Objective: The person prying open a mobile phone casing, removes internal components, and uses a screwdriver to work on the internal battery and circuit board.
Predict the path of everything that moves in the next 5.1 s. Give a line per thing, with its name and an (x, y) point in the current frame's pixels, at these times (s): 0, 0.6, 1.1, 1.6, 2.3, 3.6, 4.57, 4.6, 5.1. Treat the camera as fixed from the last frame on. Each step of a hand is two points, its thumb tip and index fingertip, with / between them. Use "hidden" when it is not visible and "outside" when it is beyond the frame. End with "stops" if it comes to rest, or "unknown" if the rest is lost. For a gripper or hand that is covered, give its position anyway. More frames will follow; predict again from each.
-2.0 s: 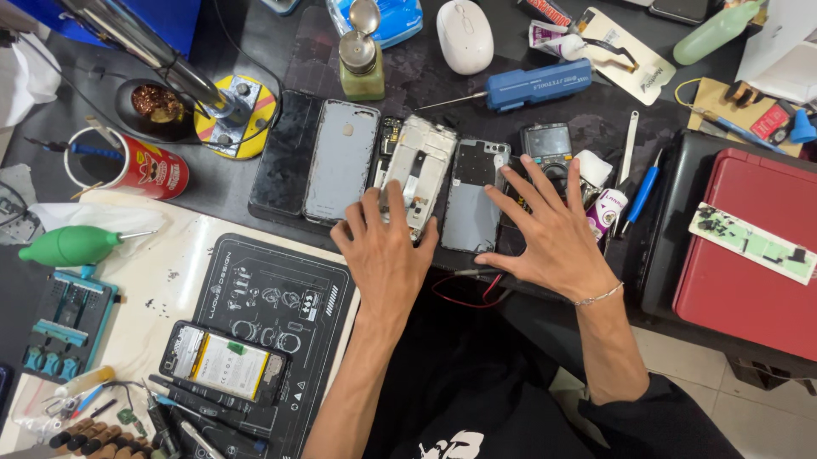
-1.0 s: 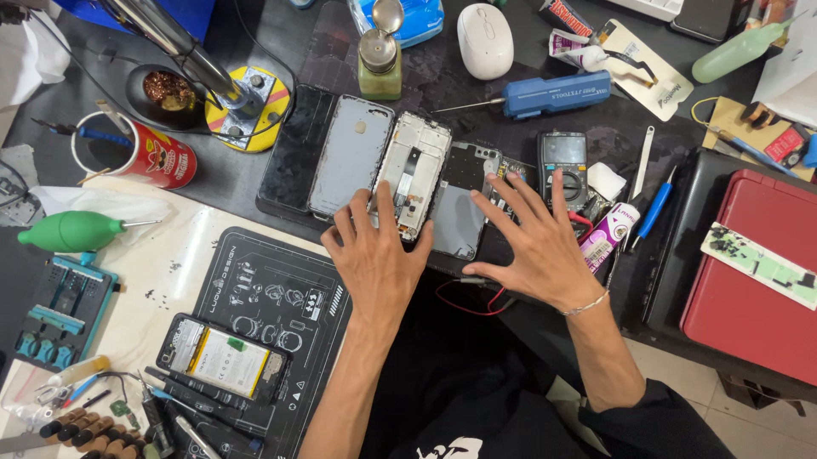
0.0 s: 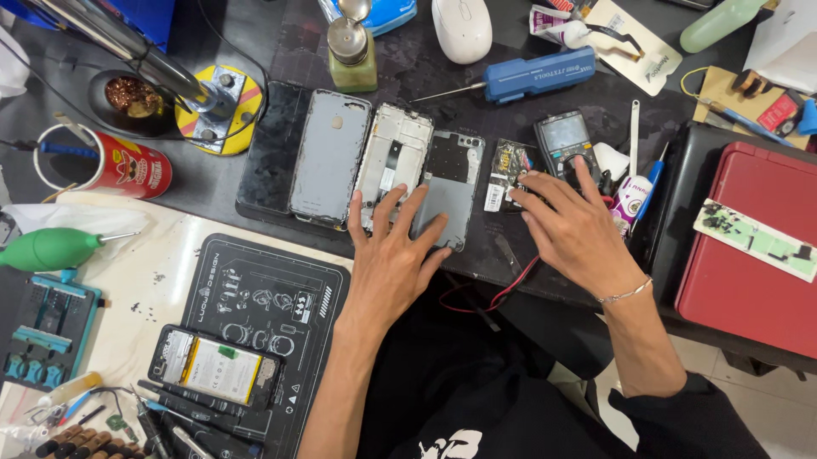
opened phone with yellow-edged battery: (214, 367) (214, 367) (214, 367) (214, 367) (214, 367) (214, 377) (230, 375) (229, 377) (236, 381)
thick black precision screwdriver: (151, 428) (151, 428) (151, 428) (151, 428) (151, 428) hidden (154, 446) (154, 447) (167, 450)
left hand: (448, 253)/(441, 223) (442, 259)/(451, 235) (408, 254)/(408, 227) (377, 263)/(371, 238) (241, 331)/(234, 324) (147, 439)/(134, 430) (201, 433)/(199, 445) (203, 434)/(201, 445) (211, 440)/(211, 450)
right hand: (528, 218)/(515, 195) (506, 232)/(500, 203) (449, 262)/(444, 210) (451, 256)/(455, 213) (326, 282)/(317, 269) (214, 368)/(190, 358) (227, 374)/(168, 349) (226, 376)/(165, 351) (231, 387)/(182, 360)

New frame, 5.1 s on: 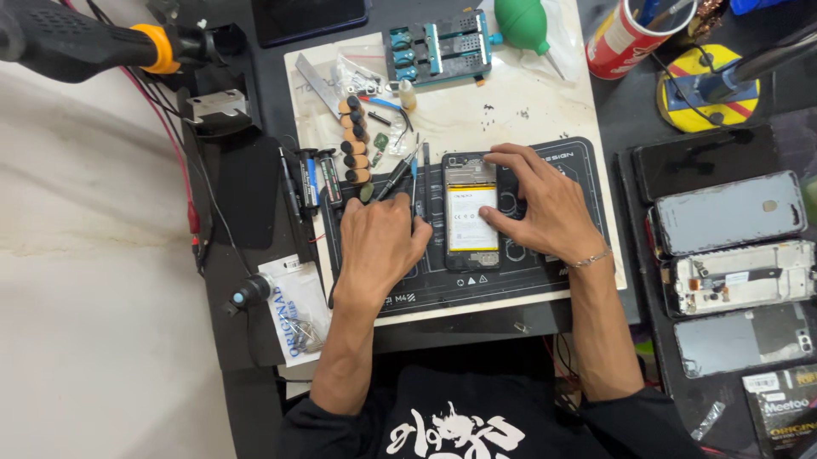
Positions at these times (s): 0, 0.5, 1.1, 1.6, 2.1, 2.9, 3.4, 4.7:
thick black precision screwdriver: (393, 181) (392, 179) (393, 169) (400, 165) (375, 187) (328, 194) (300, 198) (275, 163)
left hand: (418, 216)/(404, 218) (413, 213)/(399, 219) (397, 197)/(389, 194) (398, 185)/(386, 186) (372, 199)/(360, 194) (321, 211)/(313, 223) (305, 210)/(308, 211) (308, 179)/(290, 190)
right hand: (482, 215)/(490, 160) (454, 204)/(447, 176) (427, 208)/(415, 190) (429, 208)/(415, 187) (428, 208)/(412, 186) (425, 208)/(411, 187) (424, 211)/(409, 190) (337, 205)/(324, 174)

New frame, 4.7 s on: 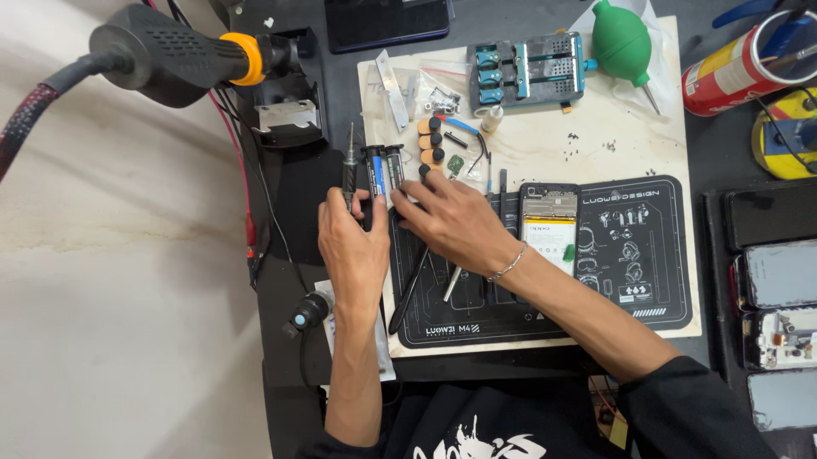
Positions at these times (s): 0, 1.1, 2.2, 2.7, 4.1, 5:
thick black precision screwdriver: (350, 179) (540, 234) (514, 233) (528, 232) (549, 206) (478, 211)
silver craft knife: (453, 280) (472, 226) (412, 225) (403, 233) stops
left hand: (380, 197)/(360, 207) (469, 243)/(460, 224) (401, 246)/(398, 239) (406, 232)/(398, 233) (473, 235)/(461, 239) (476, 239)/(468, 239)
right hand: (404, 226)/(397, 194) (525, 197)/(515, 217) (500, 242)/(485, 221) (514, 228)/(495, 205) (548, 212)/(535, 166) (517, 227)/(512, 189)

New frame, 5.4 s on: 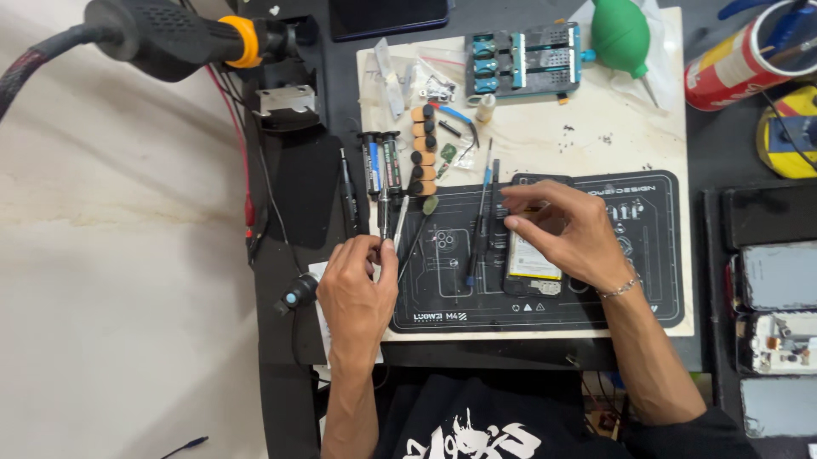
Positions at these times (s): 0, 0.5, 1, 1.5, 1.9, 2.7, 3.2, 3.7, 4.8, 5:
slim screwdriver with blue-banded shaft: (480, 227) (480, 227) (480, 227) (480, 210) (458, 186) (501, 175) (541, 183) hidden hidden hidden
left hand: (388, 244)/(382, 252) (386, 235)/(377, 244) (469, 255)/(445, 249) (472, 236)/(460, 228) (444, 204)/(436, 198) (494, 180)/(478, 173) (519, 178)/(509, 172) (547, 189)/(561, 175) stops
right hand: (510, 222)/(505, 192) (487, 262)/(484, 235) (508, 234)/(506, 200) (571, 249)/(573, 179) (567, 260)/(567, 176) (557, 252)/(566, 181) (540, 243)/(544, 199) stops

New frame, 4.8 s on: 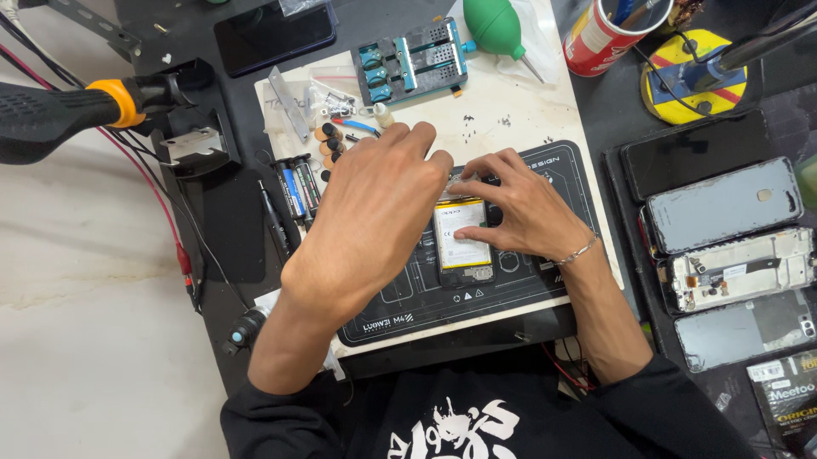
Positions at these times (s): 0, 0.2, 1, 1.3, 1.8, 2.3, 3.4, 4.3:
left hand: (420, 191)/(429, 171) (424, 192)/(433, 175) (416, 178)/(424, 169) (424, 197)/(439, 173) (438, 212)/(446, 180) (439, 223)/(446, 187) (434, 207)/(436, 181) (433, 216)/(441, 177)

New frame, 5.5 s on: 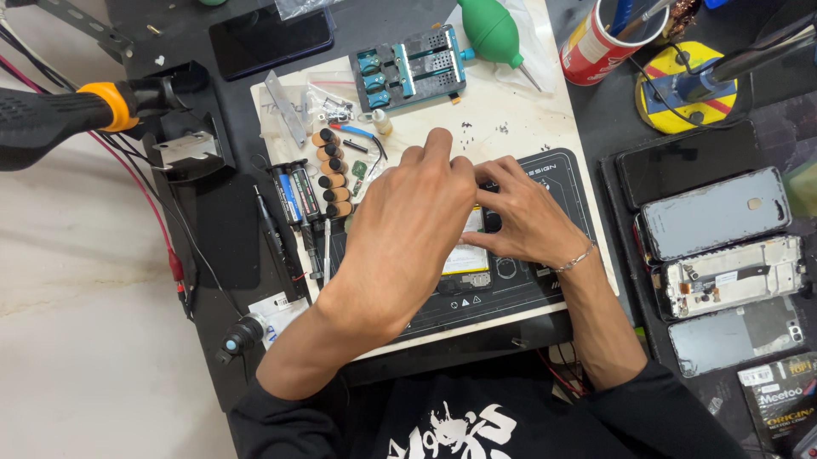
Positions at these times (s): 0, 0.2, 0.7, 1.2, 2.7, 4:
left hand: (426, 220)/(437, 185) (424, 215)/(431, 188) (429, 206)/(429, 184) (428, 219)/(447, 177) (423, 207)/(447, 156) (412, 188)/(398, 183)
right hand: (460, 239)/(460, 194) (459, 241)/(459, 196) (462, 241)/(458, 195) (467, 255)/(463, 192) (454, 260)/(443, 200) (452, 255)/(447, 204)

